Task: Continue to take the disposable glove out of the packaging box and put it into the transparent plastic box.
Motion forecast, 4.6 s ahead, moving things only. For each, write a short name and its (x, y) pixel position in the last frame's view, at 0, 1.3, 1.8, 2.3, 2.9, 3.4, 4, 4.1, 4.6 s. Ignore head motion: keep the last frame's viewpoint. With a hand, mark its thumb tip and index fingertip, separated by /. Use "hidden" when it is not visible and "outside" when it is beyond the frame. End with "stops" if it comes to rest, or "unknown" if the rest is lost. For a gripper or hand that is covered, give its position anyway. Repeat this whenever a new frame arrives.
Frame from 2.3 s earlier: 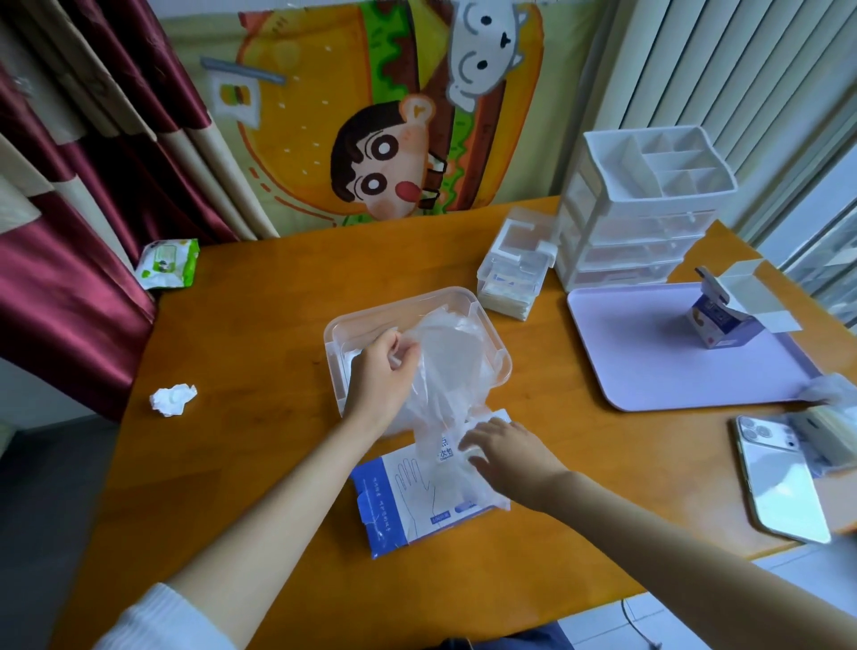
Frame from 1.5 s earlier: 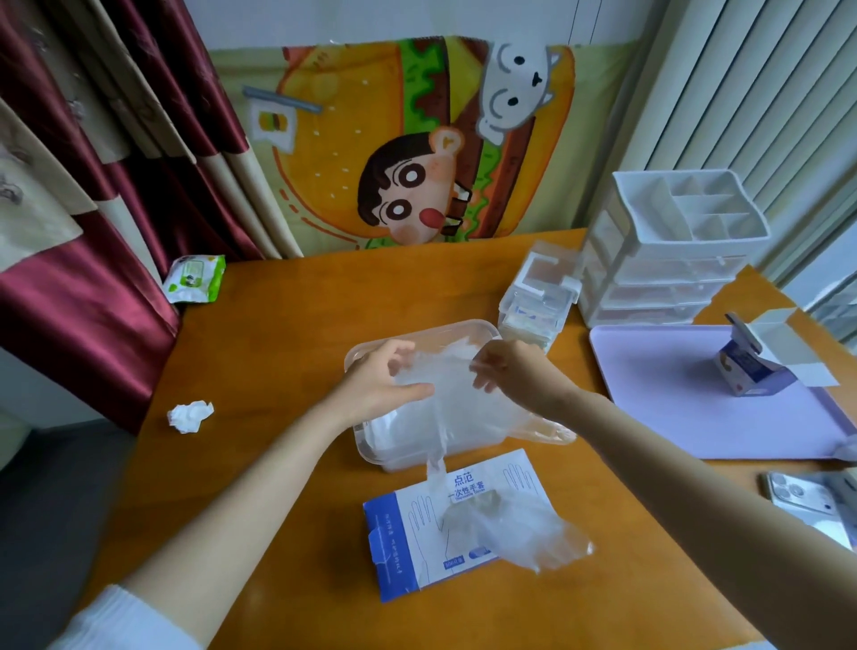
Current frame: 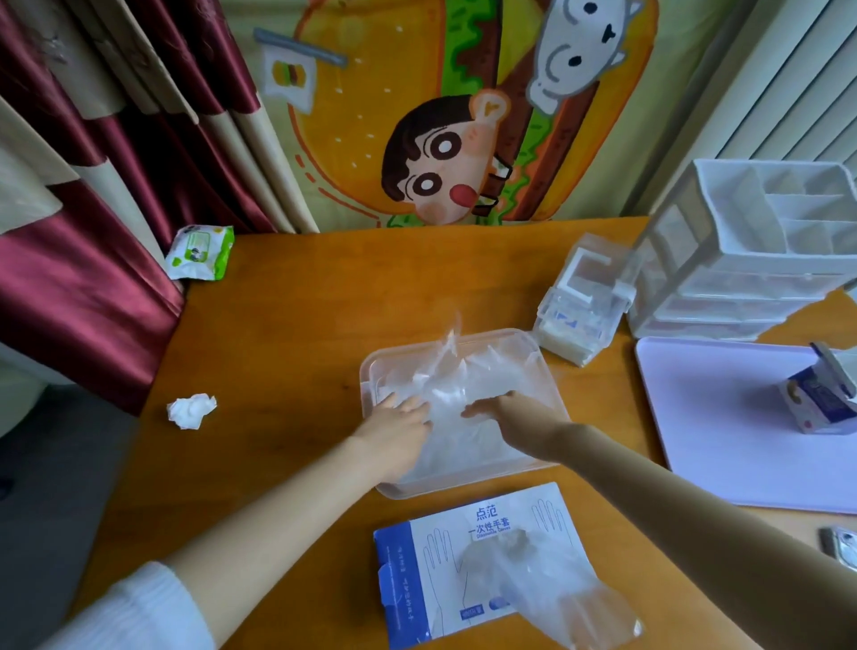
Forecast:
clear disposable glove: (556, 590) (556, 590) (556, 590) (556, 590) (560, 570) (580, 508) (524, 468) (524, 468) (496, 437)
left hand: (406, 432)/(436, 410) (401, 451)/(435, 404) (452, 411)/(472, 383) (476, 590)/(483, 513) (469, 592)/(485, 508) (474, 584)/(485, 516) (508, 465)/(504, 398) (518, 460)/(540, 412) (471, 363)/(473, 384)
right hand: (513, 411)/(460, 405) (489, 432)/(473, 385) (481, 418)/(475, 402) (509, 582)/(513, 502) (573, 509)/(562, 485) (598, 418)/(586, 405) (564, 426)/(549, 413) (561, 430)/(547, 417) (549, 410)/(511, 388)

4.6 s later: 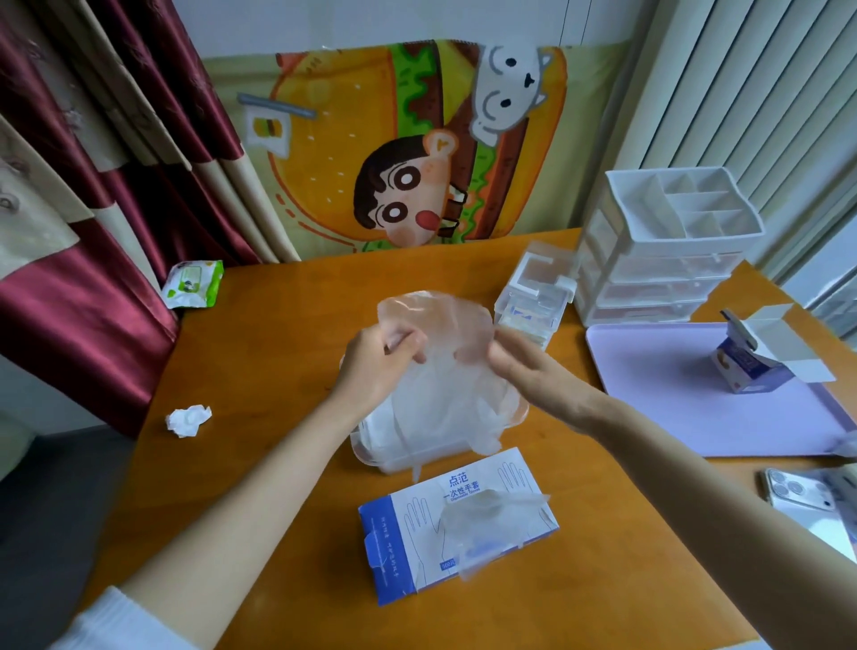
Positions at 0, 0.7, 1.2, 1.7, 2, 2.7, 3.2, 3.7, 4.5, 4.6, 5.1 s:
clear disposable glove: (439, 375) (433, 381) (421, 289) (422, 378) (423, 386) (434, 405) (430, 398) (429, 400) (429, 400) (429, 400) hidden
clear disposable glove: (490, 523) (490, 523) (490, 523) (490, 523) (490, 523) (490, 523) (490, 523) (490, 523) (495, 464) (503, 430) (497, 428)
left hand: (423, 331)/(426, 347) (415, 339)/(418, 326) (395, 309)/(391, 310) (378, 401)/(391, 397) (383, 390)/(404, 382) (393, 446)/(405, 397) (393, 403)/(399, 391) (451, 471)/(461, 461) (458, 551)/(460, 473) (458, 552)/(457, 473) (485, 418)/(491, 348)
right hand: (473, 344)/(455, 346) (461, 343)/(461, 356) (473, 287)/(463, 283) (435, 403)/(426, 407) (449, 387)/(409, 382) (458, 423)/(435, 376) (449, 379)/(437, 356) (475, 503)/(475, 477) (528, 428)/(530, 445) (538, 402)/(539, 422) (507, 387)/(531, 416)

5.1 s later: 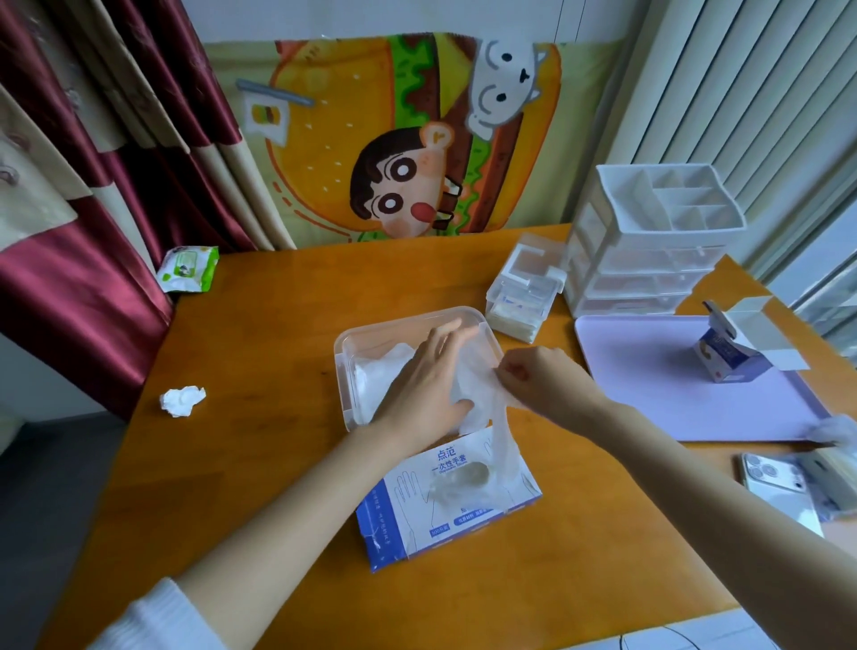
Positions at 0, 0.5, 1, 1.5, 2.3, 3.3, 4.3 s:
clear disposable glove: (485, 402) (476, 394) (466, 390) (457, 361) (420, 350) (419, 385) (427, 378)
left hand: (474, 394)/(480, 327) (450, 364)/(444, 372) (416, 367)/(405, 345) (422, 334)/(423, 339) (372, 359)/(371, 360) (392, 421)/(395, 367) (424, 378)/(432, 356)
right hand: (496, 365)/(518, 392) (465, 385)/(462, 383) (479, 341)/(478, 355) (468, 345)/(467, 333) (444, 363)/(427, 369) (435, 409)/(410, 370) (443, 372)/(433, 364)

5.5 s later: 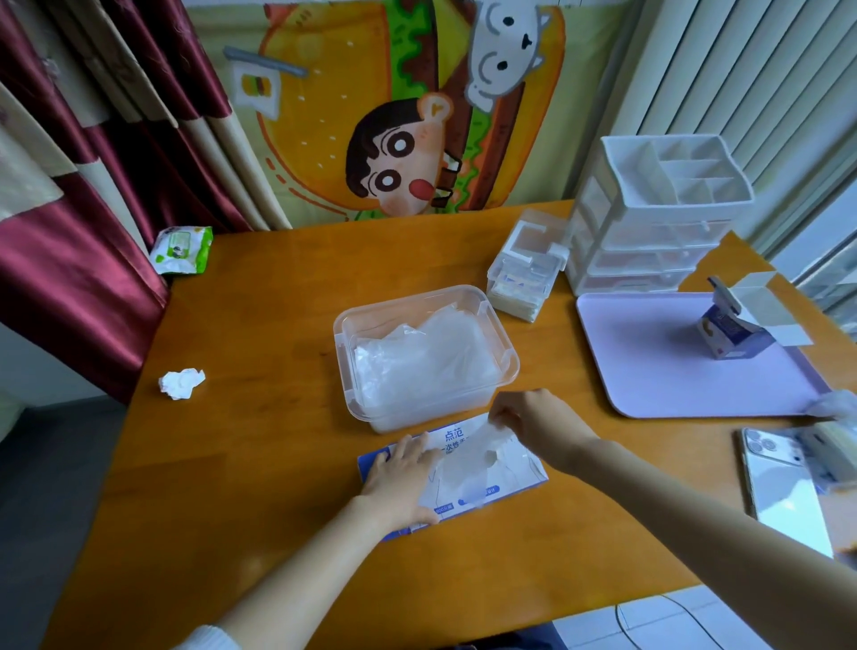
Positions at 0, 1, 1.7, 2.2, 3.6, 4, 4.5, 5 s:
clear disposable glove: (471, 453) (459, 460) (492, 440) (489, 356) (450, 349) (460, 358) (424, 281) (409, 343)
left hand: (443, 510)/(444, 442) (445, 506)/(440, 447) (437, 491)/(471, 462) (443, 495)/(469, 468) (390, 336)/(375, 314) (422, 325)/(422, 321) (392, 266)/(392, 272) (364, 369)/(384, 369)
right hand: (503, 407)/(492, 416) (481, 433)/(478, 419) (525, 410)/(512, 411) (535, 295)/(515, 298) (505, 305)/(501, 312) (490, 325)/(475, 321) (481, 269)/(458, 260) (453, 378)/(417, 364)

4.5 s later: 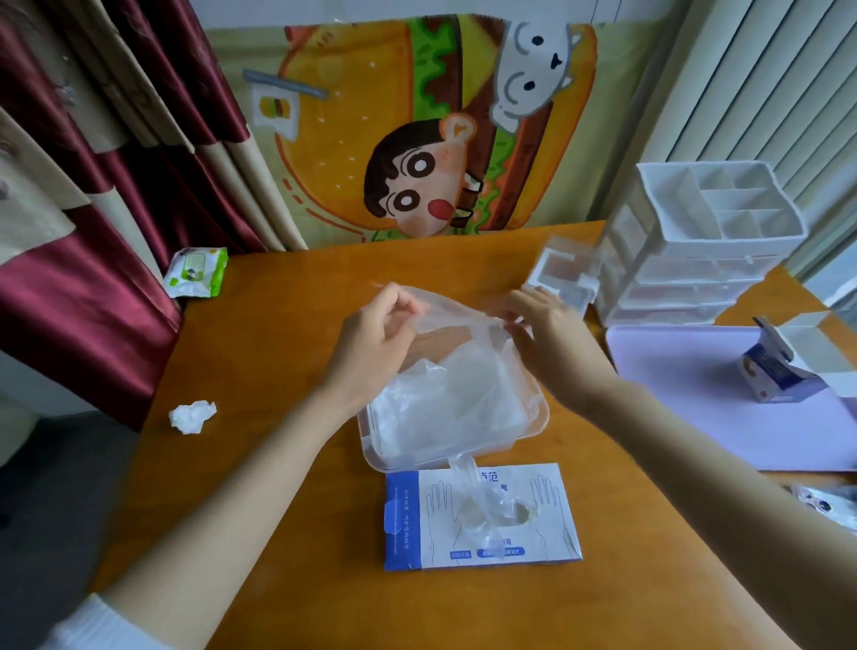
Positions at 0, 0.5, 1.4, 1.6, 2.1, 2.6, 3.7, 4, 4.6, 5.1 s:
clear disposable glove: (453, 335) (431, 386) (444, 404) (443, 406) (449, 401) (449, 401) (449, 401) hidden hidden hidden
clear disposable glove: (482, 504) (482, 504) (482, 504) (482, 504) (482, 504) (482, 504) (519, 418) (502, 433) (494, 438) (473, 421)
left hand: (417, 314)/(417, 320) (383, 415)/(403, 413) (405, 431)/(420, 395) (399, 434)/(418, 399) (431, 378)/(442, 360) (460, 495)/(485, 480) (475, 494)/(479, 457) (475, 431)/(471, 395) (471, 432)/(471, 430) (459, 414)/(465, 411)
right hand: (513, 318)/(488, 308) (477, 424)/(438, 405) (472, 434)/(453, 379) (471, 432)/(450, 381) (484, 356)/(477, 343) (508, 474)/(507, 459) (563, 414)/(565, 427) (552, 434)/(540, 439) (578, 444)/(557, 433) (495, 443)/(491, 415)

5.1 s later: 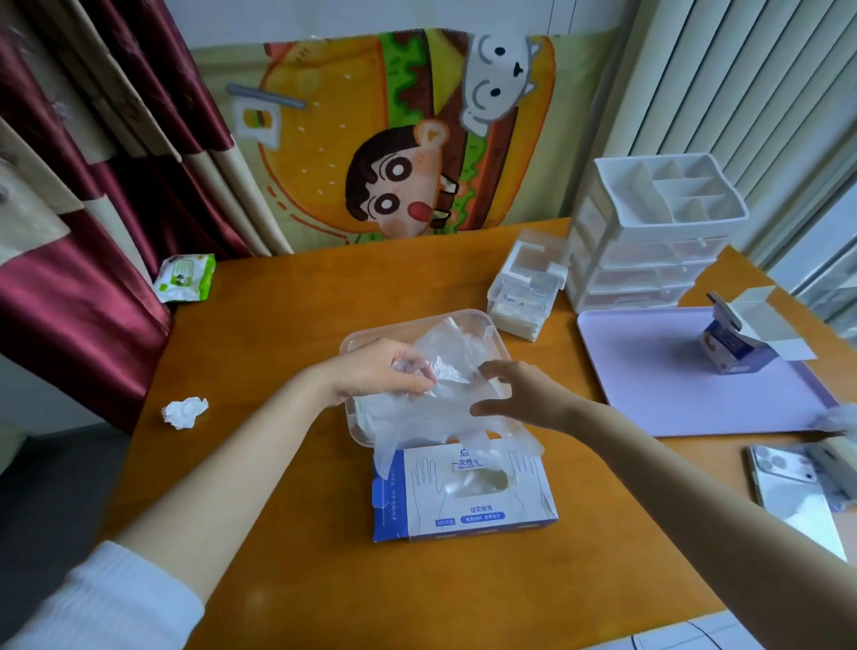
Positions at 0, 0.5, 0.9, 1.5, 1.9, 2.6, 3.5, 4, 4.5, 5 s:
clear disposable glove: (449, 391) (441, 283) (418, 352) (429, 384) (430, 393) (433, 382) stops
clear disposable glove: hidden hidden hidden hidden hidden hidden (460, 482) (471, 481) (477, 468) (462, 475)
left hand: (434, 382)/(440, 380) (376, 271)/(382, 265) (361, 350)/(372, 359) (404, 402)/(410, 374) (388, 428)/(406, 389) (417, 372)/(429, 359) (447, 517)/(449, 455) stops
right hand: (470, 411)/(466, 387) (497, 268)/(480, 257) (471, 373)/(430, 360) (426, 398)/(412, 370) (455, 413)/(433, 367) (443, 380)/(431, 376) (471, 480)/(484, 488) (488, 481)/(491, 475) (503, 429)/(495, 437) (493, 458)/(465, 446)

